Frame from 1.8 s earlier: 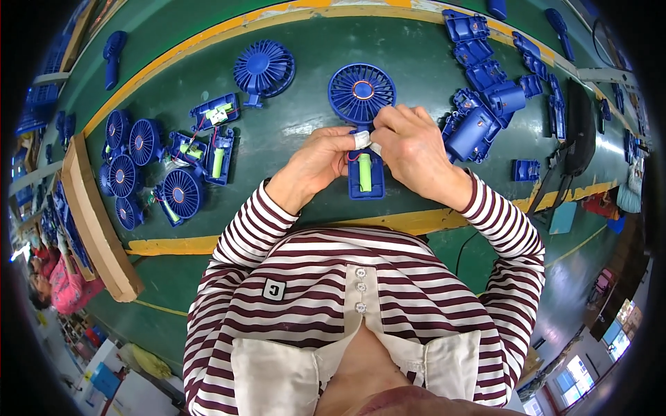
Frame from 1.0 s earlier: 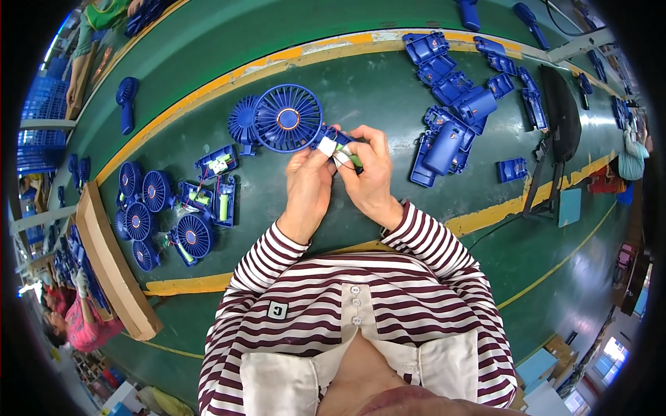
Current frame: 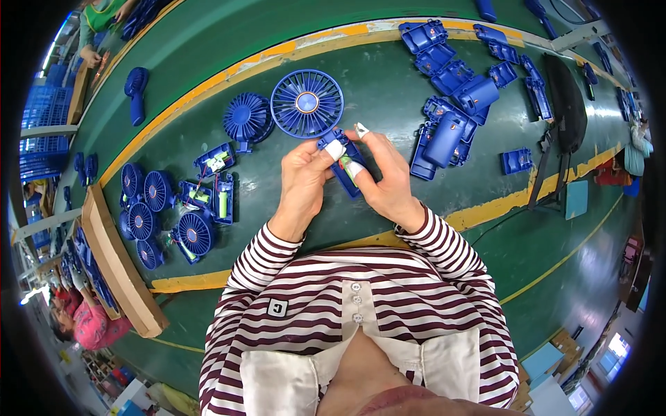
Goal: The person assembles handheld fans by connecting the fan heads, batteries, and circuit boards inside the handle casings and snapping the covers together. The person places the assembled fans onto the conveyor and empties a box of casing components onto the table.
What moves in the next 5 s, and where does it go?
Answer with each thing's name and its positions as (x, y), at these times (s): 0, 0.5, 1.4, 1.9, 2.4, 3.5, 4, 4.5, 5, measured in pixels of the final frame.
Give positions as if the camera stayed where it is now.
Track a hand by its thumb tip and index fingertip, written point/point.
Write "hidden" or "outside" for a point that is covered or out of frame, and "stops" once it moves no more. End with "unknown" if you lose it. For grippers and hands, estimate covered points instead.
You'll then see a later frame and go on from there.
blue handheld fan with battery handle: (324, 131) (340, 141) (317, 157) (312, 158) (312, 161) (301, 160) (305, 159) (306, 157) (292, 150)
blue plastic handle cover: (424, 36) (424, 36) (417, 31) (361, 130) (368, 143) (325, 188) (324, 186) (323, 185) (316, 177)
left hand: (334, 145)/(340, 133) (333, 163)/(340, 155) (326, 164)/(336, 163) (326, 168)/(336, 164) (329, 169)/(339, 164) (325, 162)/(340, 161) (337, 169)/(343, 161) (337, 168)/(343, 161) (322, 152)/(333, 147)
right hand: (360, 164)/(359, 128) (348, 177)/(337, 155) (416, 45)/(405, 35) (398, 150)/(386, 129) (379, 167)/(383, 136) (343, 201)/(346, 164) (343, 199)/(346, 162) (345, 197)/(346, 163) (331, 190)/(346, 159)

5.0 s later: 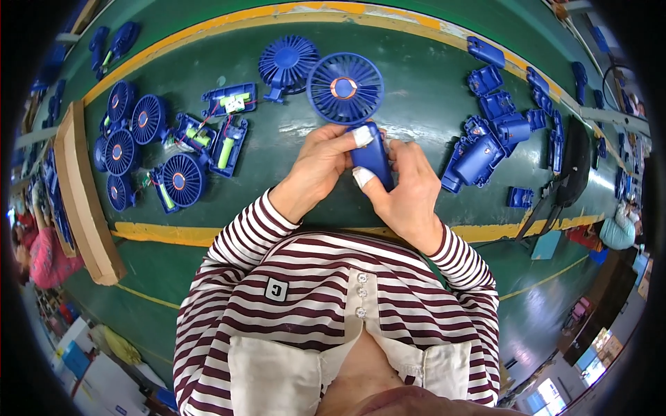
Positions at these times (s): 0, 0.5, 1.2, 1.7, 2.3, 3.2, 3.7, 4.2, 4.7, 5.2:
blue handheld fan with battery handle: (356, 119) (382, 123) (379, 127) (459, 6) outside (485, 0) outside outside outside outside
blue plastic handle cover: (371, 157) (392, 163) (389, 162) (476, 30) (466, 3) (488, 14) (490, 3) (449, 13) (425, 20) outside
left hand: (365, 129)/(373, 127) (372, 148)/(384, 126) (378, 151)/(381, 126) (363, 173)/(376, 153) (329, 181)/(335, 167) (296, 154)/(304, 140) (396, 25)/outside (408, 13)/outside (402, 17)/outside (361, 166)/(366, 144)
right hand: (363, 172)/(389, 145) (355, 174)/(367, 143) (363, 170)/(360, 157) (457, 44)/(467, 32) (305, 60)/(328, 22) (475, 16)/(497, 15) (498, 5)/outside (407, 42)/outside (404, 43)/outside outside

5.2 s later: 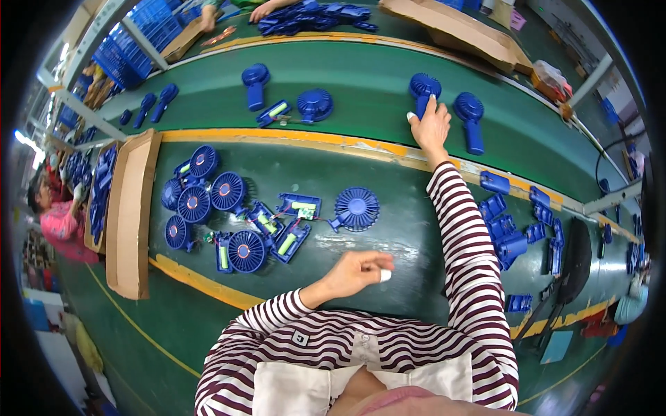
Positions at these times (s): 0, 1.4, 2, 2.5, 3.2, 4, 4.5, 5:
blue handheld fan with battery handle: (424, 95) (517, 177) stops
blue plastic handle cover: (423, 106) (516, 190) stops
blue handheld fan with battery handle: (309, 106) (406, 219) (426, 293) (438, 268) (449, 247) (419, 274) (411, 262) (403, 258)
left hand: (386, 274)/(392, 259) (355, 235)/(359, 221) (395, 240)/(421, 243) (368, 224)/(389, 208) (368, 257)/(370, 240) (386, 273)/(395, 270) (391, 287)/(403, 273) (399, 271)/(398, 273)
right hand: (414, 115)/(434, 97) (414, 231)/(425, 208) (416, 298)/(447, 272) (429, 283)/(449, 248) (450, 247)/(484, 220) (440, 262)/(440, 240) (434, 221)/(425, 217) (418, 217)/(414, 215)

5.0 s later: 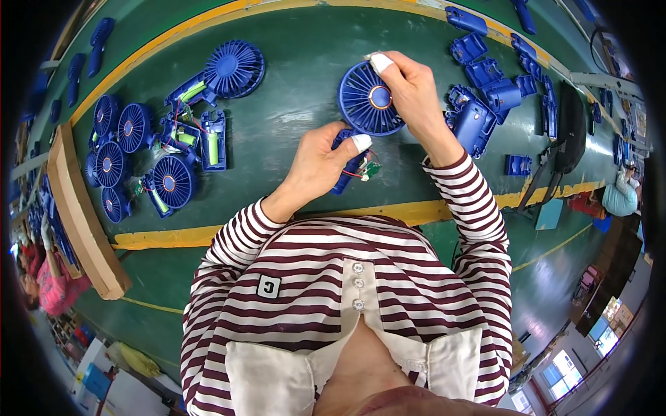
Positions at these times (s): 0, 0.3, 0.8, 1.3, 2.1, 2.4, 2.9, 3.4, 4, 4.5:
blue handheld fan with battery handle: (364, 118) (339, 101) (364, 117) (367, 121) (358, 108) (360, 105) (359, 106) (360, 108) (359, 114) (360, 120)
left hand: (366, 138)/(366, 140) (337, 109)/(347, 119) (357, 135)/(364, 140) (356, 140)/(366, 142) (349, 117)/(362, 122) (341, 105)/(365, 110) (345, 107)/(368, 113) (348, 108)/(362, 117) (349, 124)/(361, 130) (357, 137)/(365, 139)
right hand: (375, 62)/(369, 62) (389, 148)/(388, 132) (364, 152)/(357, 129) (369, 156)/(366, 140) (375, 149)/(375, 140) (388, 123)/(384, 112) (386, 127)/(380, 115) (389, 135)/(381, 122) (383, 150)/(375, 137) (382, 148)/(381, 143)

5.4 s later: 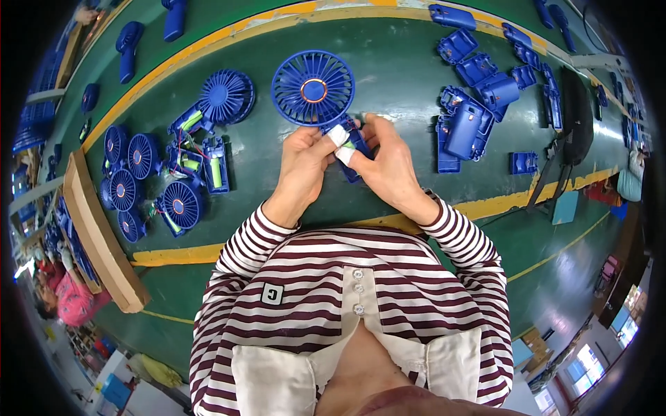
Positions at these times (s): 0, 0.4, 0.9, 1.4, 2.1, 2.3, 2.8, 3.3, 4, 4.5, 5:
blue handheld fan with battery handle: (328, 116) (323, 118) (330, 113) (336, 118) (323, 127) (340, 128) (355, 133) (363, 131) (358, 128) (343, 120) (331, 117)
blue plastic handle cover: (465, 129) (465, 129) (465, 129) (465, 129) (460, 127) (465, 127) (412, 164) (367, 170) (363, 168) (355, 159) (356, 158)
left hand: (342, 130)/(348, 119) (341, 134)/(348, 122) (342, 130)/(347, 116) (343, 138)/(351, 130) (332, 143)/(345, 135) (344, 141)/(357, 138) (351, 143)/(361, 144) (327, 129)/(360, 138) (341, 132)/(358, 139) (342, 132)/(354, 129) (352, 140)/(367, 119)
right hand: (348, 152)/(366, 120) (346, 148)/(364, 113) (370, 156)/(383, 117) (364, 172)/(355, 153) (449, 142)/(479, 128) (451, 137)/(486, 123) (408, 184)/(429, 146) (362, 193)/(378, 154) (359, 189)/(371, 150) (347, 180)/(366, 145) (346, 167)/(355, 142)

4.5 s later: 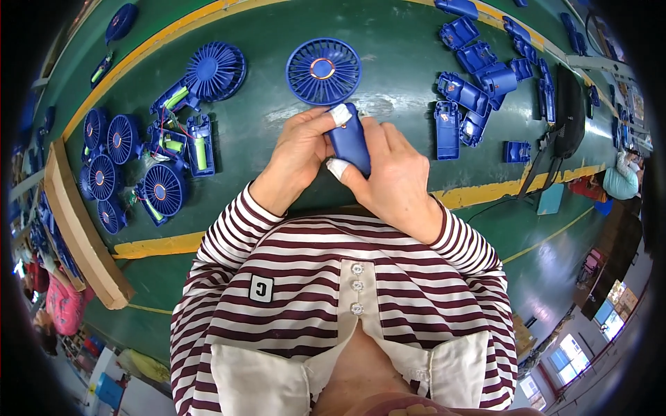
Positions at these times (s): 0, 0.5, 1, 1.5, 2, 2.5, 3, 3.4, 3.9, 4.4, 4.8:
blue handheld fan with battery handle: (335, 101) (325, 96) (327, 102) (344, 85) outside outside outside outside outside hidden hidden
blue plastic handle cover: (350, 140) (353, 138) (352, 138) (370, 114) outside outside outside outside outside hidden hidden
blue fan head wired to battery handle: (121, 23) (121, 23) (121, 23) (121, 23) (121, 23) (121, 23) outside outside (286, 76) (343, 185) (349, 173)
left hand: (340, 111)/(352, 109) (354, 117)/(368, 97) (367, 129)/(368, 99) (337, 122)/(341, 107) (349, 142)/(355, 128) (369, 142)/(374, 128) (369, 141)/(378, 126) (366, 133)/(373, 121) (369, 127)/(373, 116) (336, 220)/(345, 206) (333, 203)/(334, 195)
right hand: (344, 161)/(366, 124) (345, 146)/(353, 121) (352, 150)/(347, 137) (380, 133)/(374, 113) outside outside outside outside (331, 24)/(348, 17) (357, 60)/(359, 53) (351, 63)/(361, 60)

